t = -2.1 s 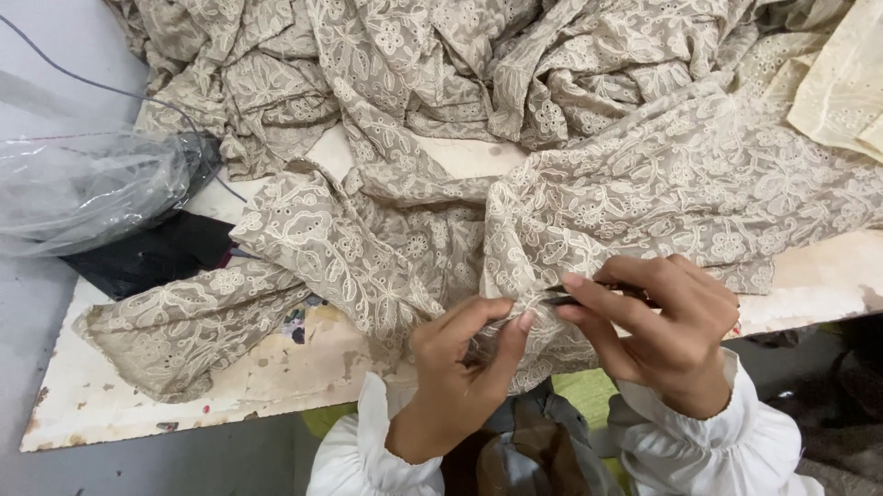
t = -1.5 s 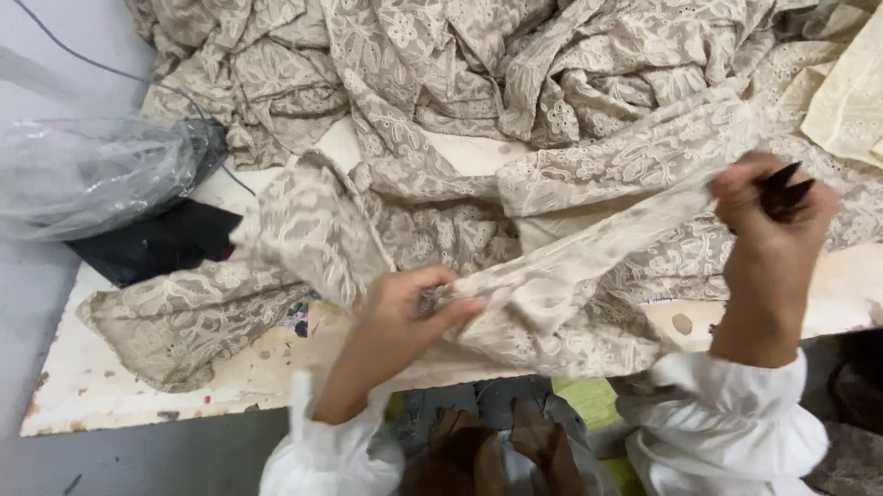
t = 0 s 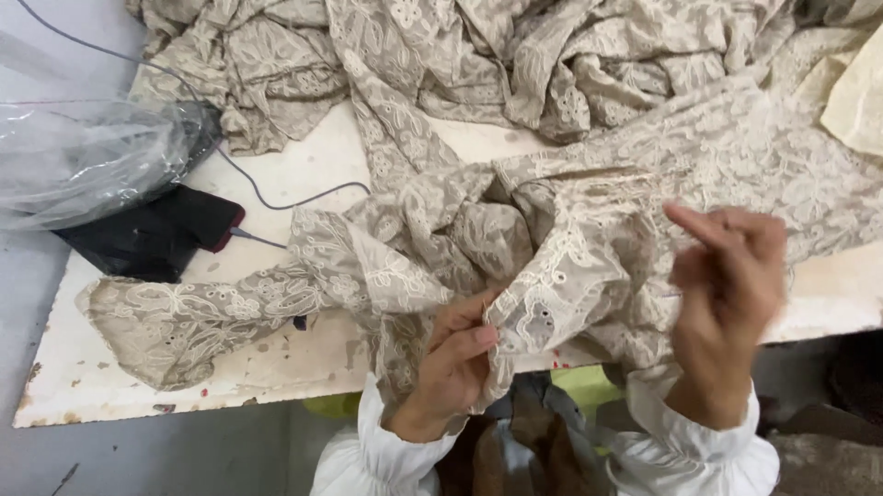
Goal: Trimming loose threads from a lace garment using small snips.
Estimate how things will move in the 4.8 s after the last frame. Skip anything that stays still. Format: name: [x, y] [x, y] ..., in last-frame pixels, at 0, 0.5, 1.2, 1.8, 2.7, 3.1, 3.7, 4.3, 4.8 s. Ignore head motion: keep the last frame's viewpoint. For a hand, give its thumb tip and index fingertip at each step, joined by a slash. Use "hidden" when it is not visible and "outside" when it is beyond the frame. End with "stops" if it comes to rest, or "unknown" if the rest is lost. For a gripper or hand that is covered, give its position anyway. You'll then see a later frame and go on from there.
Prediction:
beige embroidered lace garment: [517, 248] [523, 246] [516, 244] [510, 244] [512, 251] [513, 254] [526, 232] [522, 241] [511, 251]
small dark thread snips: [691, 303] [666, 404] [569, 339] [603, 340] [722, 231] [640, 278] [574, 302] [539, 310] [718, 286]
left hand: [491, 331]/[515, 304] [501, 330]/[528, 283] [518, 327]/[525, 338] [520, 332]/[509, 338] [428, 315]/[425, 306] [438, 303]/[435, 298] [506, 326]/[495, 310] [499, 319]/[496, 315] [326, 252]/[333, 255]
right hand: [674, 240]/[667, 216] [612, 403]/[602, 372] [546, 347]/[552, 322] [583, 360]/[588, 322] [669, 204]/[667, 207] [586, 282]/[586, 288] [516, 305]/[518, 292] [527, 309]/[544, 295] [677, 301]/[653, 285]

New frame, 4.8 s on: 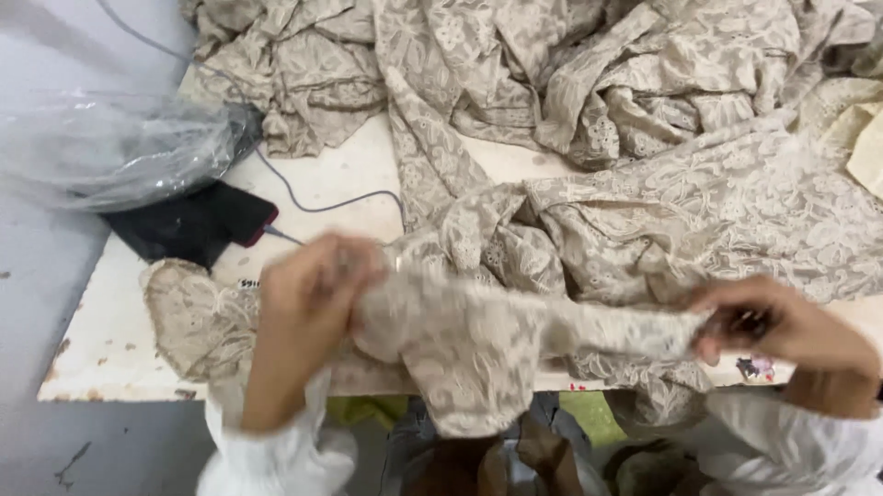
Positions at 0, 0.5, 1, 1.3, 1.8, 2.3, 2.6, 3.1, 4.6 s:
beige embroidered lace garment: [545, 269] [569, 185] [504, 247] [524, 246] [531, 245] [516, 248] [519, 247] [510, 242] [529, 246]
small dark thread snips: [742, 324] [633, 344] [537, 362] [561, 341] [530, 348] [537, 384] [542, 406] [484, 347] [492, 381]
left hand: [377, 250]/[382, 254] [345, 220]/[335, 198] [379, 341]/[363, 322] [373, 337]/[346, 319] [425, 355]/[394, 338] [424, 351]/[398, 335] [417, 349]/[395, 339] [414, 351]/[396, 340] [394, 368]/[338, 348]
right hand: [700, 335]/[676, 317] [693, 283]/[669, 279] [499, 335]/[503, 319] [548, 314]/[539, 309] [478, 359]/[482, 339] [481, 375]/[477, 359] [499, 399]/[502, 402] [462, 362]/[474, 343] [465, 346]/[468, 338]

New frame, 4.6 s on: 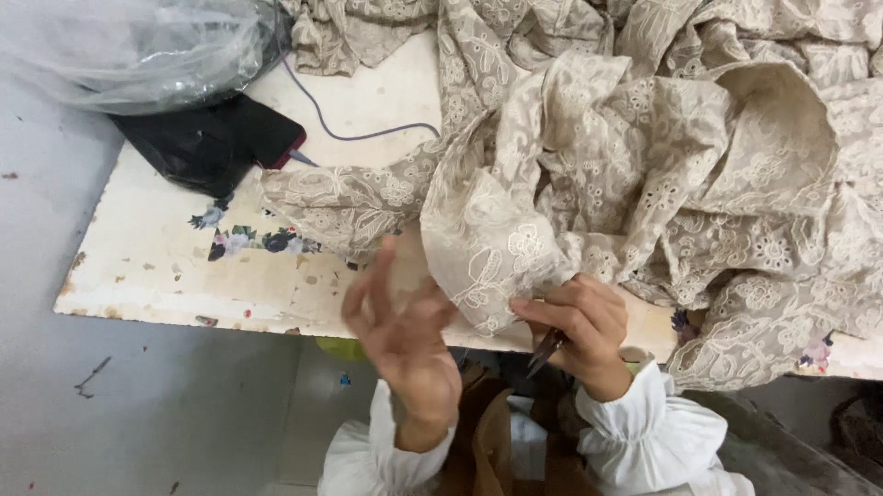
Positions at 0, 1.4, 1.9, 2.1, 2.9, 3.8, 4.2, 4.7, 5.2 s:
beige embroidered lace garment: [614, 200] [631, 193] [642, 202] [647, 200] [649, 200] [647, 208] [648, 208] [658, 204] [646, 212]
small dark thread snips: [548, 347] hidden [697, 325] [694, 305] hidden [650, 358] [672, 380] [670, 374] [667, 329]
left hand: [438, 322]/[378, 293] [480, 320]/[474, 304] [527, 330]/[526, 300] [528, 336]/[542, 310] [537, 335]/[561, 326] [543, 338]/[570, 334] [572, 308]/[583, 269] [561, 301]/[611, 295] [542, 295]/[586, 259]
right hand: [519, 305]/[524, 298] [700, 266]/[693, 273] [649, 331]/[662, 292] [657, 311]/[633, 299] [683, 423]/[669, 370] [636, 383]/[631, 341] [640, 343]/[631, 324] [621, 345]/[628, 337] [648, 332]/[673, 319]

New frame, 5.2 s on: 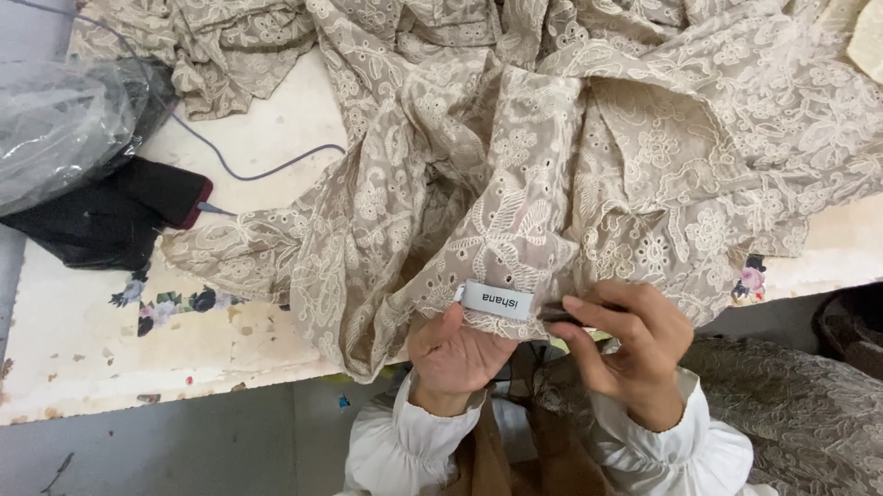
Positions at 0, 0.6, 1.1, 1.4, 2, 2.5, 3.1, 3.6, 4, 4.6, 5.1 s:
small dark thread snips: [573, 314] [569, 326] [563, 365] [569, 424] [615, 370] [566, 333] [601, 288] [614, 323] [585, 299] [581, 295] [617, 303]
left hand: [459, 303]/[494, 257] [469, 315]/[491, 276] [464, 308]/[514, 284] [449, 297]/[477, 255] [455, 304]/[471, 258] [455, 305]/[468, 246] [539, 295]/[538, 275] [526, 277]/[536, 299] [530, 281]/[533, 301] [522, 274]/[512, 314] [521, 271]/[508, 314]
right hand: [557, 321]/[576, 303] [540, 333]/[553, 319] [522, 358]/[537, 343] [546, 449]/[562, 404] [583, 346]/[581, 355] [533, 344]/[558, 337] [582, 281]/[556, 283] [569, 297]/[560, 308] [558, 308]/[572, 287] [553, 306]/[573, 284] [602, 334]/[608, 293]

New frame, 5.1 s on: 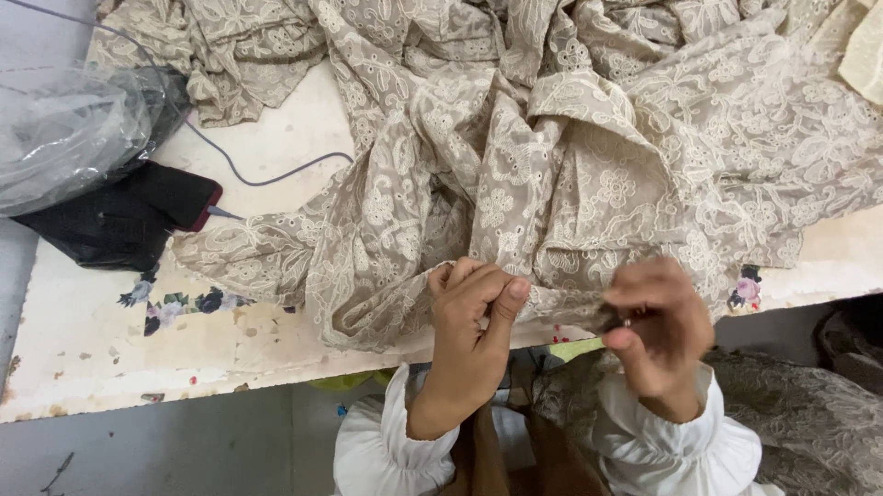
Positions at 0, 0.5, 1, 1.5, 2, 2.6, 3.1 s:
beige embroidered lace garment: [531, 207] [531, 207] [528, 210] [531, 212] [520, 209] [494, 194] [492, 229]
small dark thread snips: [617, 318] [604, 344] [597, 327] [552, 322] [589, 349] hidden hidden
left hand: [522, 286]/[510, 328] [501, 355]/[551, 325] [500, 328]/[475, 305] [498, 327]/[470, 303] [375, 245]/[363, 264] [250, 202]/[242, 210] [512, 362]/[523, 346]
right hand: [602, 348]/[607, 308] [563, 346]/[567, 332] [554, 318]/[554, 308] [540, 332]/[537, 309] [553, 402]/[534, 314] [705, 207]/[692, 219] [581, 304]/[585, 289]

